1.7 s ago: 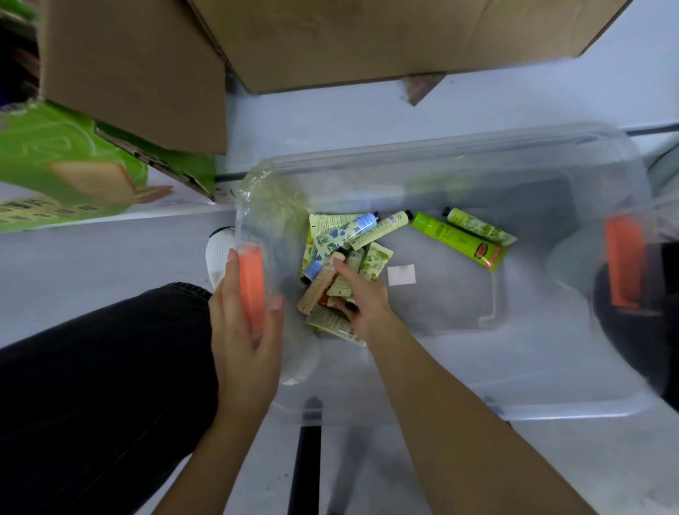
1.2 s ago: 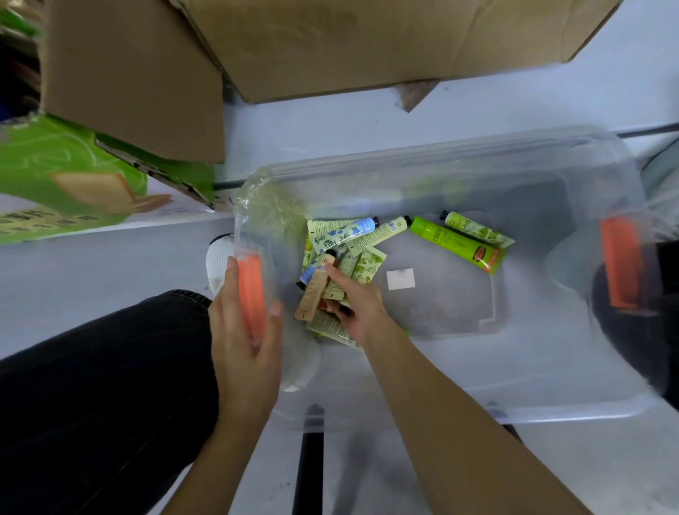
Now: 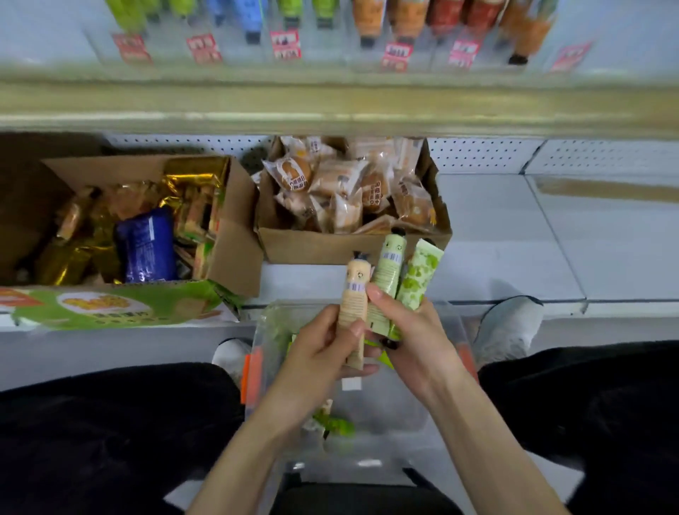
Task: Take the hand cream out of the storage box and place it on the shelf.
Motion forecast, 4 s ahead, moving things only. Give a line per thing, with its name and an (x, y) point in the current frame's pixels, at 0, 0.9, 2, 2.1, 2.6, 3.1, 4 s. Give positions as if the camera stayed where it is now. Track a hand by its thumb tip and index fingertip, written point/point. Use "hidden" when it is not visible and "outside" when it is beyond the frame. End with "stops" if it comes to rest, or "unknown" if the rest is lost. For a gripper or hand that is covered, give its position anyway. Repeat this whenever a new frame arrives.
peach strawberry-print hand cream tube: (354, 308) (248, 150) (220, 56) (212, 19) (221, 20) (242, 39) (235, 45)
pale green pineapple-print hand cream tube: (386, 281) (294, 94) (261, 7) outside outside outside outside
light blue orange-print hand cream tube: hidden (338, 31) outside outside outside outside outside
green leaf-print hand cream tube: (414, 285) (377, 75) outside outside outside outside outside
left hand: (357, 322)/(370, 315) (304, 163)/(308, 126) (277, 73)/(272, 38) (271, 32)/outside (278, 34)/(273, 6) (300, 60)/(292, 23) (293, 59)/(290, 31)
right hand: (367, 292)/(357, 287) (303, 69)/(271, 86) (445, 5)/(437, 9) outside outside outside outside

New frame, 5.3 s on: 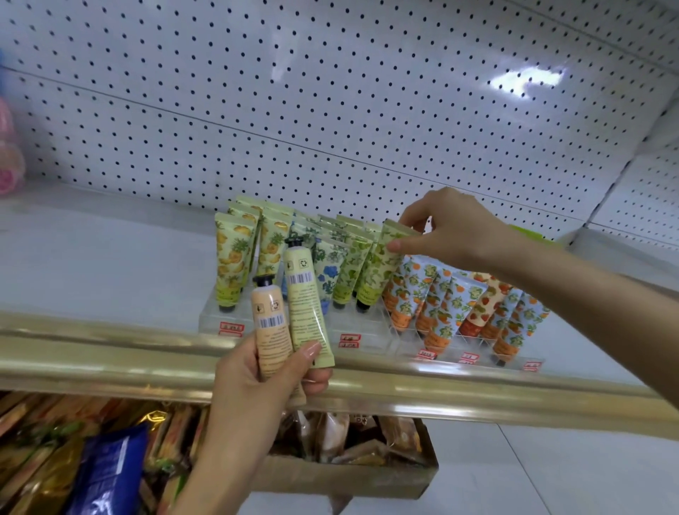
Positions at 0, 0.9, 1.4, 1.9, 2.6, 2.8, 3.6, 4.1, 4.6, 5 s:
peach strawberry-print hand cream tube: (274, 337) (269, 335) (296, 344) (322, 352) (288, 345) (277, 328) (189, 328) (192, 334) (213, 332) (353, 367)
pale green pineapple-print hand cream tube: (308, 305) (303, 303) (332, 316) (382, 315) (429, 331) (421, 300) (274, 254) (266, 266) stops
green leaf-print hand cream tube: (381, 265) (354, 280) stops
left hand: (317, 347)/(313, 326) (315, 345)/(308, 326) (343, 365)/(344, 343) (362, 375)/(361, 362) (266, 323)/(323, 330) (286, 323)/(298, 329) (188, 326)/(200, 308) (198, 336)/(197, 307) (220, 338)/(227, 308) (363, 370)/(368, 344)
right hand: (381, 240)/(395, 241) (352, 260)/(364, 250) (354, 293)/(354, 309) (387, 305)/(364, 323) (435, 349)/(424, 320) (428, 317)/(427, 287) (275, 235)/(285, 233) (264, 245)/(278, 234) (284, 230)/(291, 220) (364, 320)/(352, 335)

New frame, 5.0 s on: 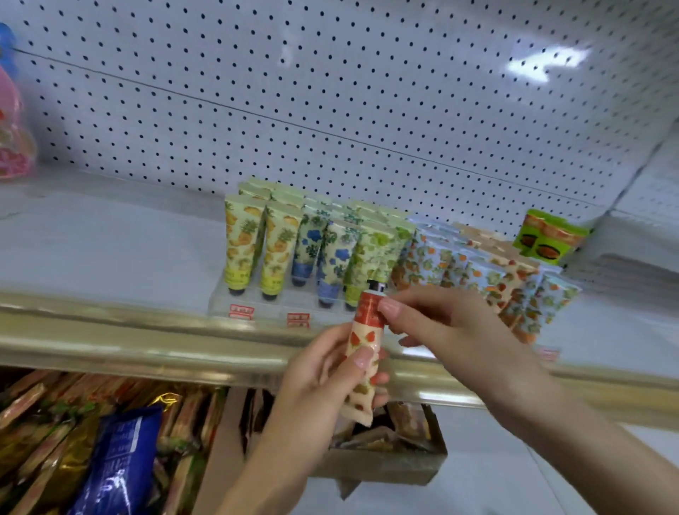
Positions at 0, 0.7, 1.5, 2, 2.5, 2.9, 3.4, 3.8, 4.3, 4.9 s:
peach strawberry-print hand cream tube: (364, 350) (628, 343) (517, 293) (505, 303) (504, 300) (496, 303) stops
left hand: (374, 353)/(379, 328) (439, 365)/(415, 326) (439, 370)/(416, 335) (439, 369)/(415, 334) (446, 387)/(423, 330) outside/(395, 437) outside outside outside outside
right hand: (376, 302)/(363, 317) (633, 378)/(588, 351) (528, 294)/(551, 271) (513, 293)/(531, 268) (536, 289)/(531, 255) outside/(466, 425) outside outside outside outside

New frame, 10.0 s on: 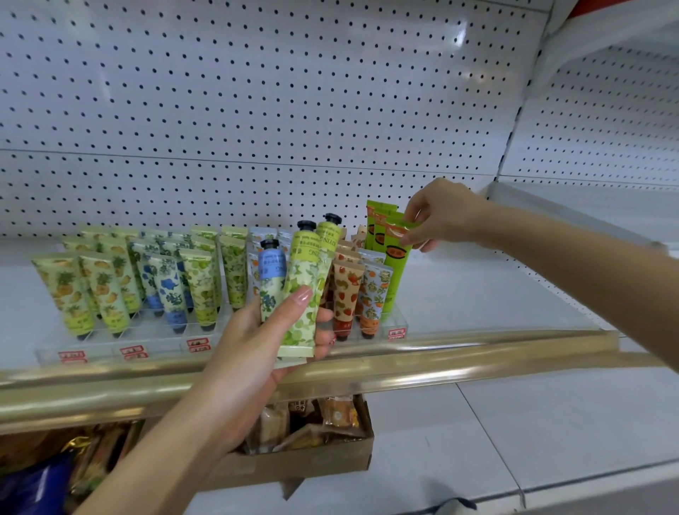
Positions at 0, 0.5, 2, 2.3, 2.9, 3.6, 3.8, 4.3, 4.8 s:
large bright green hand cream tube: (395, 265) (381, 238) stops
green leaf-print hand cream tube: (328, 252) (328, 257) (156, 280) (163, 287) (180, 295) (159, 301) stops
green leaf-print hand cream tube: (302, 291) (305, 296) (122, 330) (102, 323) (124, 334) (127, 335) (147, 342) (142, 330) (200, 303)
blue flower-print hand cream tube: (272, 289) (274, 297) (75, 347) (52, 339) (74, 349) (79, 348) (99, 356) (86, 364) (76, 373)
left hand: (307, 289)/(315, 284) (311, 296)/(322, 287) (108, 338)/(132, 312) (79, 345)/(115, 303) (117, 355)/(136, 325) (112, 343)/(145, 320) (123, 362)/(156, 333) (113, 370)/(146, 341) (78, 355)/(106, 341)
right hand: (400, 242)/(406, 228) (408, 196)/(411, 199) (212, 274)/(245, 251) (203, 266)/(231, 251) (215, 278)/(233, 254) (213, 262)/(220, 243) (137, 282)/(161, 287) (105, 306)/(136, 327) (167, 321)/(177, 316)

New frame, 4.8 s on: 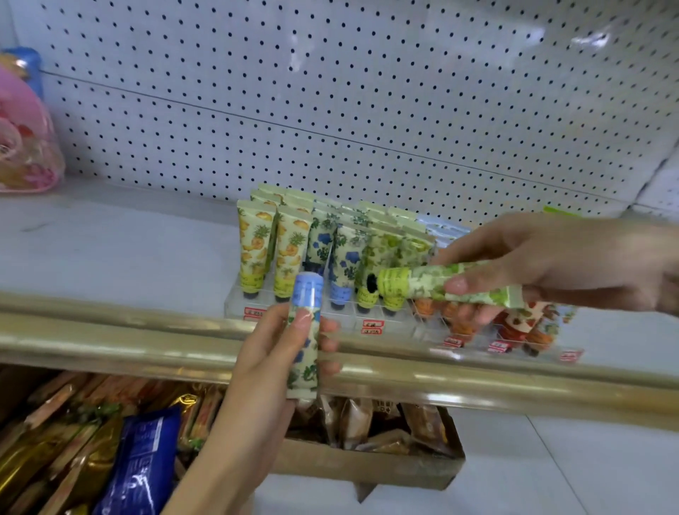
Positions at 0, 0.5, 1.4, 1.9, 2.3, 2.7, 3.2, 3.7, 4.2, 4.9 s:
green leaf-print hand cream tube: (446, 284) (411, 279) (408, 283) (405, 297) stops
blue flower-print hand cream tube: (304, 333) (327, 343) (318, 302) (324, 295) (332, 247) (329, 250) (325, 261) (324, 262) (316, 271) (316, 271)
left hand: (312, 315)/(329, 306) (327, 337)/(296, 272) (310, 324)/(304, 301) (327, 314)/(299, 289) (264, 319)/(215, 276) (266, 318)/(232, 282) (265, 318)/(233, 282) (265, 318)/(233, 282) (272, 329)/(227, 279) outside
right hand: (444, 297)/(421, 293) (412, 267)/(429, 271) (425, 256)/(434, 245) (339, 281)/(350, 284) (321, 216)/(337, 211) (314, 219)/(333, 212) (310, 231)/(330, 229) (308, 237)/(324, 221) (321, 236)/(322, 199) outside

